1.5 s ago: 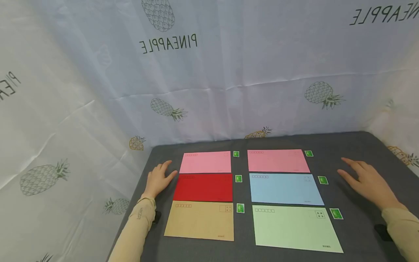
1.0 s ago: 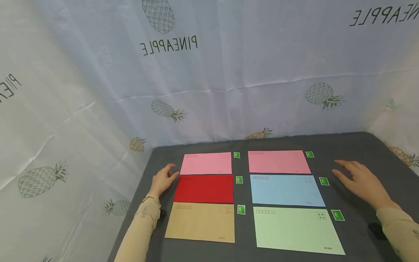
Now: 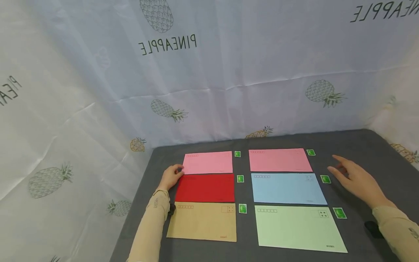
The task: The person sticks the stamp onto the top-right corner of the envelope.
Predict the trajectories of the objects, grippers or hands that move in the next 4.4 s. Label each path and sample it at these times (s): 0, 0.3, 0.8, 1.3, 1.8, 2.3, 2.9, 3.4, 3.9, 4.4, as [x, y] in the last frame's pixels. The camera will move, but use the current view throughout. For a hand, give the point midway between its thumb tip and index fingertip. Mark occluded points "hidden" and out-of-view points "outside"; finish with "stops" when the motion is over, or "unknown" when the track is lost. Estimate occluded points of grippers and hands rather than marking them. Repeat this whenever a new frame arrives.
right hand: [335, 165] [329, 164] [314, 164] [294, 160] [278, 156] [263, 155] [247, 153] [243, 154] [239, 155] [239, 153]

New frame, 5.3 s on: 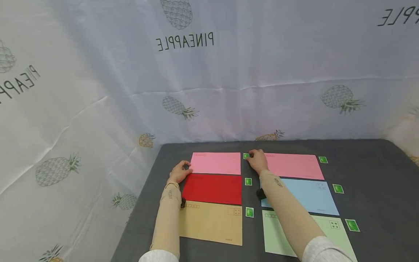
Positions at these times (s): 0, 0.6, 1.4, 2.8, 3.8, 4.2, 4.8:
green postage stamp: [246, 156] [246, 156] [242, 153] [231, 156] stops
right hand: [250, 156] [250, 157] [245, 153] [234, 156] stops

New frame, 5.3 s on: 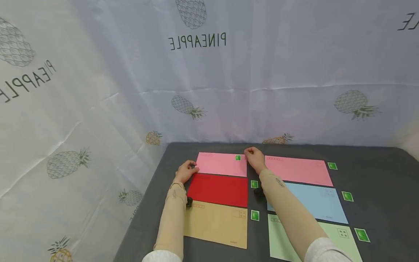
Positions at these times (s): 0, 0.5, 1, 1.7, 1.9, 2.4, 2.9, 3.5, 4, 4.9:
left hand: [196, 168] [197, 166] [223, 159] [261, 164] [267, 167] [272, 170] stops
right hand: [246, 152] [252, 149] [265, 149] [295, 158] [302, 159] [326, 160] [340, 165] [340, 166] [341, 166] [336, 162]

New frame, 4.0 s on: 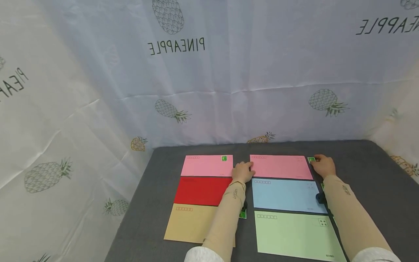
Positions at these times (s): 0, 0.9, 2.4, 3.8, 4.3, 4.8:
green postage stamp: [312, 159] [309, 156] [295, 158] stops
right hand: [318, 160] [314, 156] [300, 160] stops

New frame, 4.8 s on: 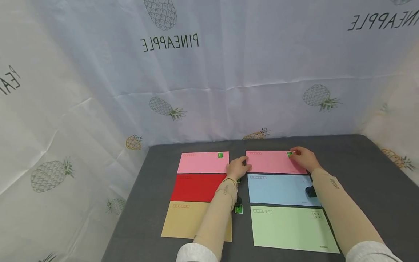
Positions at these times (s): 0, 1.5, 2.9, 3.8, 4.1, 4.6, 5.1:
left hand: [250, 162] [226, 168] [181, 191] [176, 195] [177, 195] unknown
right hand: [293, 154] [249, 160] [237, 178] stops

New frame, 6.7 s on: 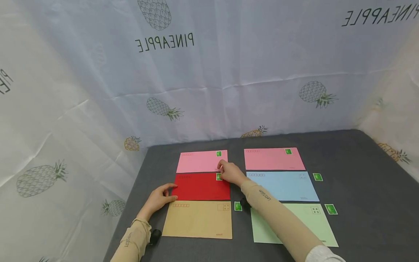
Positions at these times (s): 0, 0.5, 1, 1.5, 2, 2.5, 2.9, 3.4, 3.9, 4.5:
left hand: [176, 194] [176, 194] [176, 194] [176, 194] [176, 194] [177, 193] [185, 187] [212, 182] [244, 182] [255, 189]
right hand: [219, 174] [220, 178] [220, 179] [221, 179] [221, 178] [220, 177] [225, 174] [243, 172] [259, 172] [281, 174]

